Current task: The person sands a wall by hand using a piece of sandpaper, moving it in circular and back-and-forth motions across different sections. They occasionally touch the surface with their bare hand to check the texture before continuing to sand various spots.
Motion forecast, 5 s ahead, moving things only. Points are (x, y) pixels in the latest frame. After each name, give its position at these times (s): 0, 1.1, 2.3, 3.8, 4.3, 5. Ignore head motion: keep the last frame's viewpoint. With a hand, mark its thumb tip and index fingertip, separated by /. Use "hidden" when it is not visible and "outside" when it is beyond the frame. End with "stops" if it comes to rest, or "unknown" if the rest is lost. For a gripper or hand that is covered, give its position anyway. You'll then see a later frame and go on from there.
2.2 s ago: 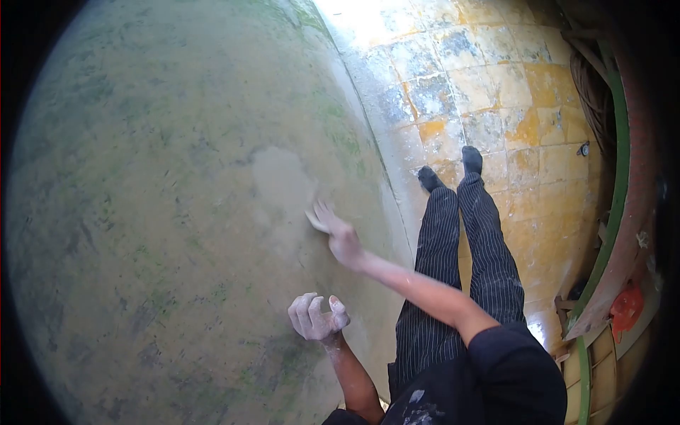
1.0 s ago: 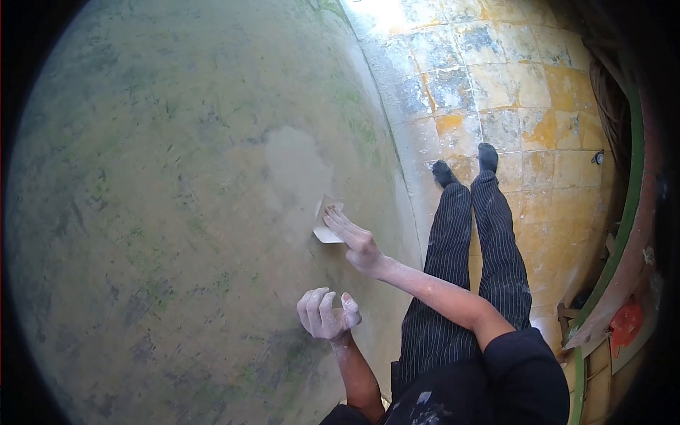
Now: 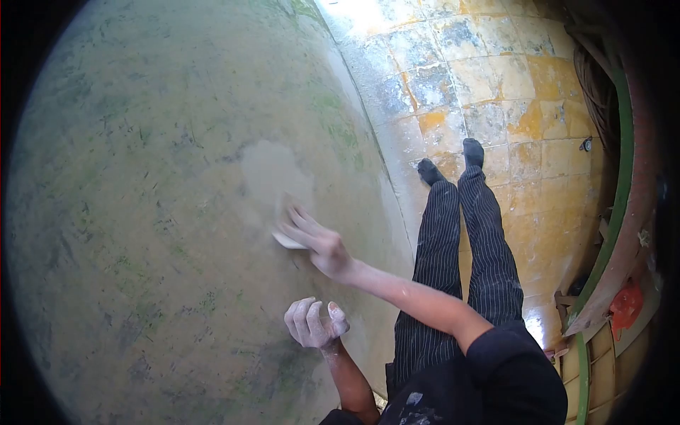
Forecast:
folded piece of sandpaper: (289, 225) (275, 168) (327, 246) hidden hidden hidden
left hand: (328, 303)/(319, 304) (324, 306)/(318, 307) (319, 315)/(314, 316) unknown
right hand: (316, 237)/(285, 220) (294, 185)/(270, 162) (339, 240)/(320, 228) unknown

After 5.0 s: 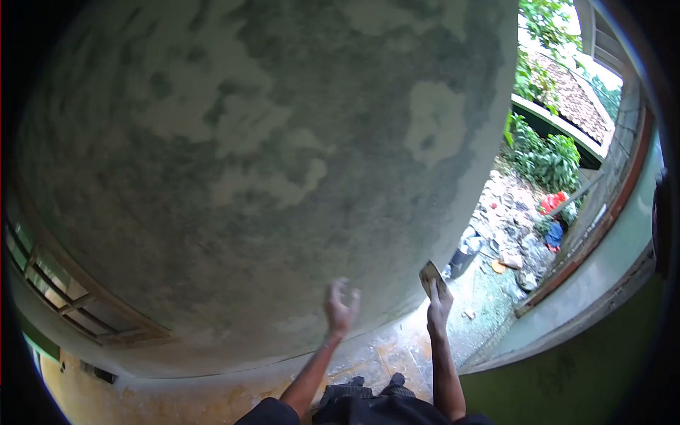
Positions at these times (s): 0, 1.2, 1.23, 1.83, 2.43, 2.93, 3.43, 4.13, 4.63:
folded piece of sandpaper: (431, 278) (435, 159) (424, 166) (453, 141) (426, 127) (392, 138) (426, 109) (419, 107) (420, 102)
left hand: (357, 292)/(347, 282) (363, 199)/(346, 173) (363, 199)/(346, 173) (363, 196)/(346, 171) (379, 174)/(350, 149) (372, 179)/(346, 154) (359, 211)/(341, 191) (356, 390)/(353, 391) (349, 341)/(350, 342)
right hand: (434, 281)/(431, 275) (432, 167)/(440, 151) (425, 170)/(434, 155) (432, 152)/(436, 135) (417, 139)/(417, 124) (396, 146)/(401, 123) (426, 121)/(418, 105) (428, 123)/(420, 105) (423, 123)/(407, 111)

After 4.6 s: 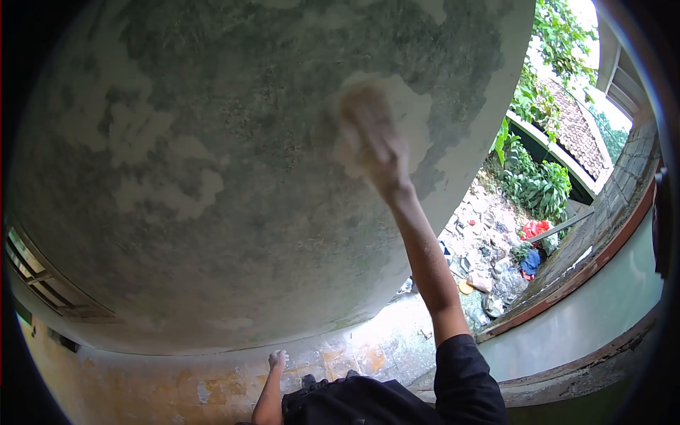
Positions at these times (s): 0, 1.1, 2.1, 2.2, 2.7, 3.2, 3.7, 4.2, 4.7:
folded piece of sandpaper: (361, 102) (362, 90) (395, 105) (434, 114) (371, 164) (423, 172) (422, 178) (354, 197) (398, 174)
left hand: (283, 350)/(285, 351) (280, 370)/(281, 373) (272, 379)/(275, 381) stops
right hand: (363, 129)/(337, 112) (351, 102)/(347, 74) (390, 123)/(379, 102) (421, 122)/(424, 99) (386, 172)/(378, 156) (412, 185)/(407, 166) (401, 183)/(404, 167) (377, 197)/(375, 182) (390, 185)/(396, 172)

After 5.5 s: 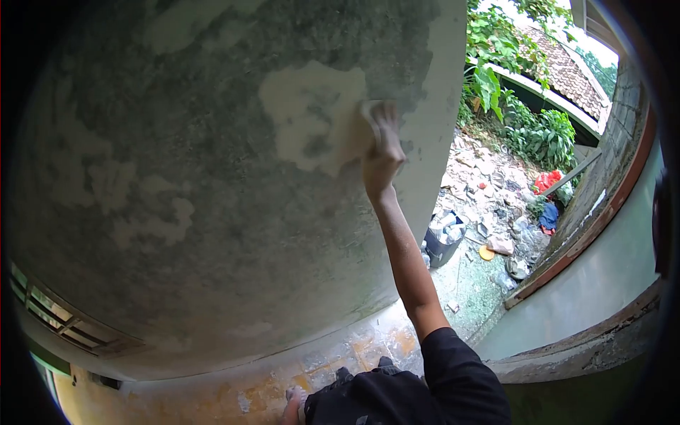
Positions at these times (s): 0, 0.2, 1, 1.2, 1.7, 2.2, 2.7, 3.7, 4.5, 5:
folded piece of sandpaper: (378, 118) (304, 169) (326, 147) (391, 106) (301, 156) (306, 156) (367, 109) (350, 86) (358, 53) (340, 58)
left hand: (294, 383)/(298, 385) (297, 385)/(301, 387) (304, 379)/(307, 379) (302, 379)/(307, 380) (304, 381)/(306, 383) (302, 382)/(303, 385) (303, 375)/(307, 378) (303, 380)/(306, 381) (305, 374)/(308, 376) (297, 364)/(300, 366)
right hand: (357, 140)/(353, 120) (324, 167)/(312, 153) (337, 155)/(328, 143) (372, 133)/(361, 119) (321, 156)/(317, 139) (330, 151)/(312, 143) (352, 139)/(342, 128) (354, 110)/(337, 85) (361, 80)/(338, 59) (332, 91)/(310, 75)

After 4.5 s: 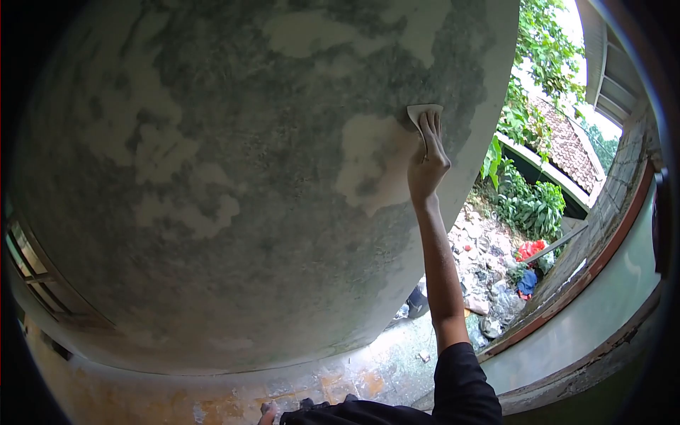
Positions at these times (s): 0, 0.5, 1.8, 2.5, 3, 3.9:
folded piece of sandpaper: (425, 120) (411, 120) (392, 116) (358, 181) (376, 189) (402, 203)
left hand: (278, 397)/(281, 400) (273, 386)/(275, 388) (270, 413)/(269, 416) (276, 415)/(273, 417) (274, 411)/(270, 412) (275, 401)/(280, 406)
right hand: (419, 142)/(410, 120) (394, 144)/(384, 126) (382, 143)/(371, 128) (361, 193)/(351, 183) (376, 205)/(370, 191) (391, 226)/(385, 207)

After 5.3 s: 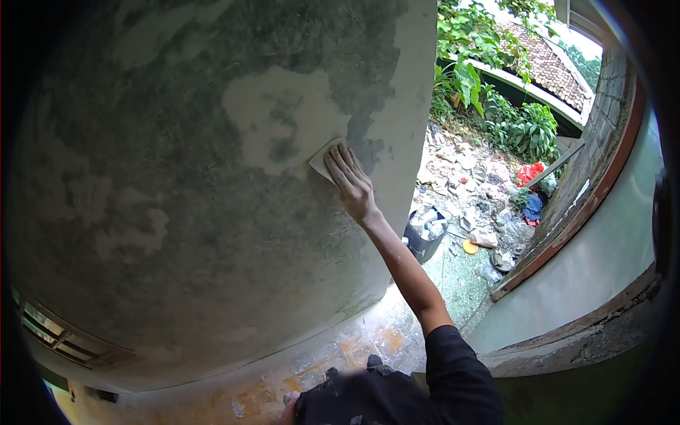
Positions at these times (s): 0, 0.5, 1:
folded piece of sandpaper: (330, 159) (355, 168) (313, 163)
right hand: (352, 166)/(336, 150) (374, 175)/(362, 156) (332, 169)/(324, 149)

